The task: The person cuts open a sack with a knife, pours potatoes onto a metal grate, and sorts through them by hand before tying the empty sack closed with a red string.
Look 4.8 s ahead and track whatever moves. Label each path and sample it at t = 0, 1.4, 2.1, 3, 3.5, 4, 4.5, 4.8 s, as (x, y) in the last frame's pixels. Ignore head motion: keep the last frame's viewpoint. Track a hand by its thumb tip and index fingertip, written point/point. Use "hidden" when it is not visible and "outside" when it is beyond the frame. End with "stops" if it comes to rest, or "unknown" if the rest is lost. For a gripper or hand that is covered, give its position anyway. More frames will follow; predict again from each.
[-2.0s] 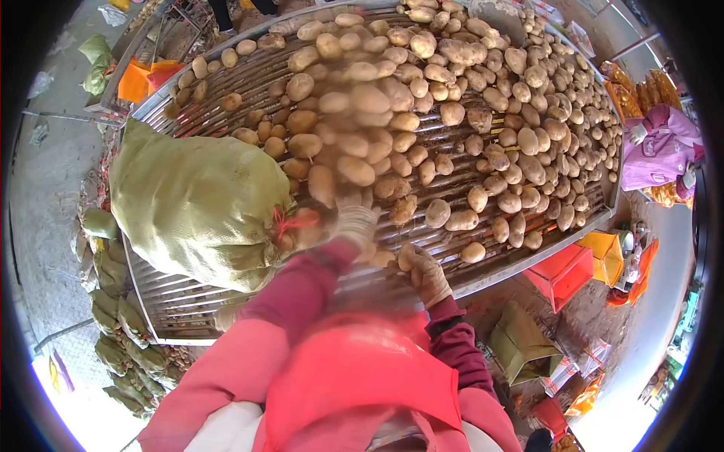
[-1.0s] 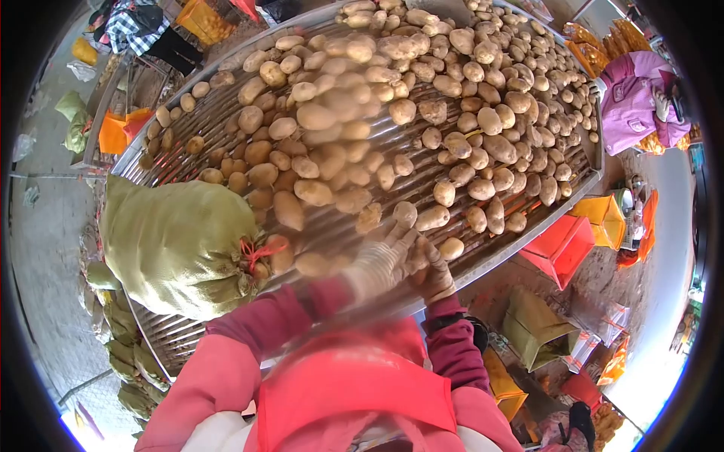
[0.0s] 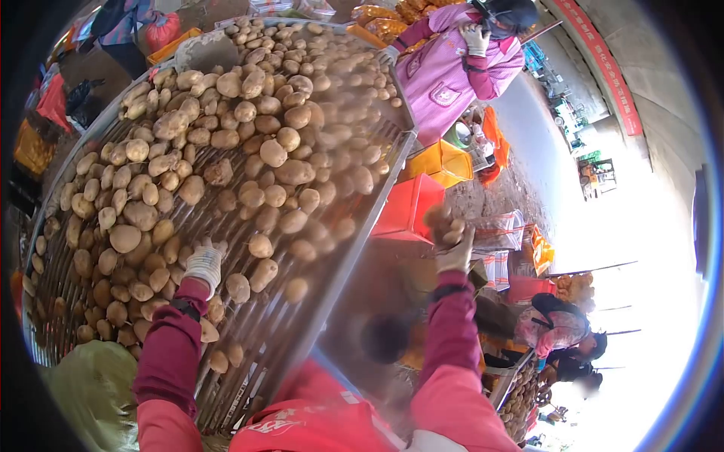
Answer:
small brown potato: hidden hidden (319, 177) (329, 164) (403, 176) hidden hidden hidden
left hand: (212, 267)/(220, 248) (222, 319)/(208, 296) (237, 272)/(232, 263) (237, 270)/(233, 258) (239, 270)/(233, 258) (248, 266)/(242, 258) (245, 273)/(241, 258) (238, 271)/(232, 252)
right hand: (465, 228)/(449, 229) (401, 225)/(400, 224) (312, 188)/(322, 185) (331, 154)/(332, 157) (405, 163)/(407, 161) (254, 150)/(264, 135) (229, 224)/(219, 205) (225, 197)/(225, 186)

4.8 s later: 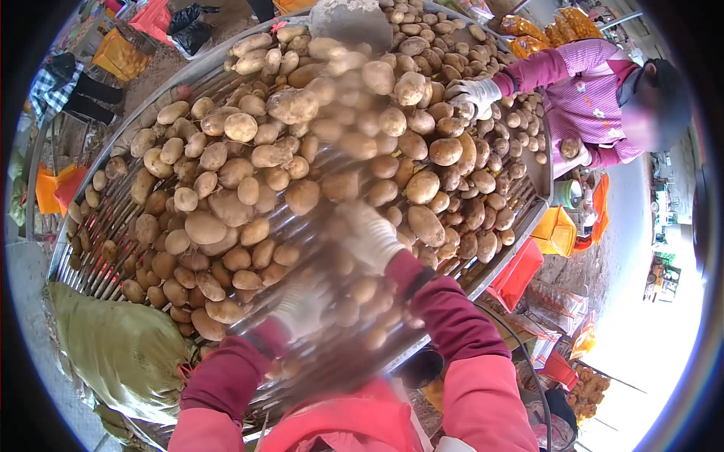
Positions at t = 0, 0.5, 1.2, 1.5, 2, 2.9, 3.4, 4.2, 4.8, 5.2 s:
dark brown potato: hidden hidden hidden (437, 139) (441, 140) (472, 297) (459, 398) hidden hidden hidden
left hand: (331, 314)/(331, 291) (334, 309)/(333, 292) (331, 307)/(330, 294) (331, 308)/(329, 294) (332, 307)/(330, 293) (333, 303)/(333, 292) (336, 299)/(339, 289) (340, 311)/(339, 299) (337, 308)/(336, 296) (339, 304)/(336, 291)
right hand: (345, 236)/(348, 218) (404, 195)/(411, 173) (481, 150)/(490, 136) (429, 158)/(432, 134) (431, 155)/(433, 141) (478, 286)/(479, 271) (461, 401)/(466, 397) (442, 288)/(453, 266) (443, 160)/(452, 145) (441, 140)/(438, 126)

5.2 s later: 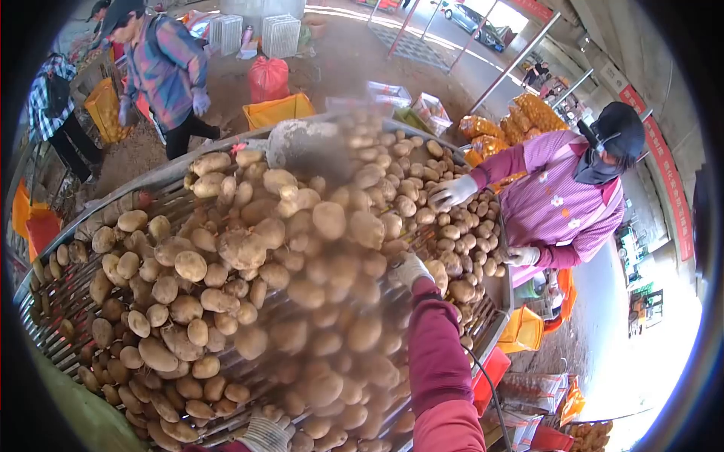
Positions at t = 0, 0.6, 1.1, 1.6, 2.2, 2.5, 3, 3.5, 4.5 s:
handful of small potatoes: hidden hidden (434, 294) (427, 318) (414, 319) (433, 392) outside outside hidden
right hand: (392, 278)/(389, 264) (384, 281)/(389, 276) (428, 281)/(431, 275) (418, 322)/(425, 308) (408, 321)/(417, 308) (425, 391)/(436, 379) outside outside (422, 412)/(423, 407)

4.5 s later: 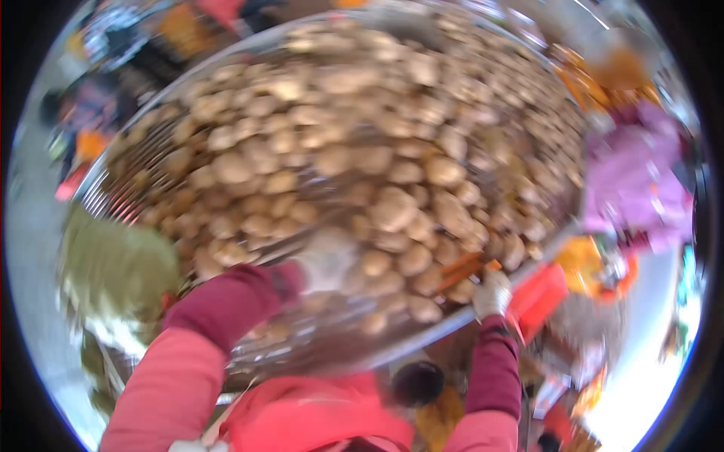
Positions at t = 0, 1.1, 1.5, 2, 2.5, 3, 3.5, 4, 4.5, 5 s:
green woven sack of potatoes: (119, 275) (119, 275) (119, 275) (98, 305) (98, 305) (87, 300) (98, 305) (95, 306) (97, 317) (104, 314)
red string: hidden (179, 310) (179, 310) (170, 324) (172, 347) (205, 332) (183, 369) (190, 341) (178, 348) (189, 342)
left hand: (340, 276)/(339, 265) (245, 337)/(242, 324) (189, 354)/(187, 341) (115, 303)/(106, 290) (115, 305)/(108, 292) (126, 316)/(114, 297) (184, 341)/(180, 328) (176, 340)/(176, 336) (164, 351)/(161, 322) (172, 343)/(169, 318)
right hand: (481, 284)/(483, 278) (479, 270)/(482, 258) (180, 324)/(174, 306) (179, 328)/(189, 341) (189, 369)/(203, 384) (226, 366)/(226, 355) (189, 384)/(193, 381) (226, 358)/(225, 351) (209, 327)/(205, 316) (197, 344)/(201, 338)

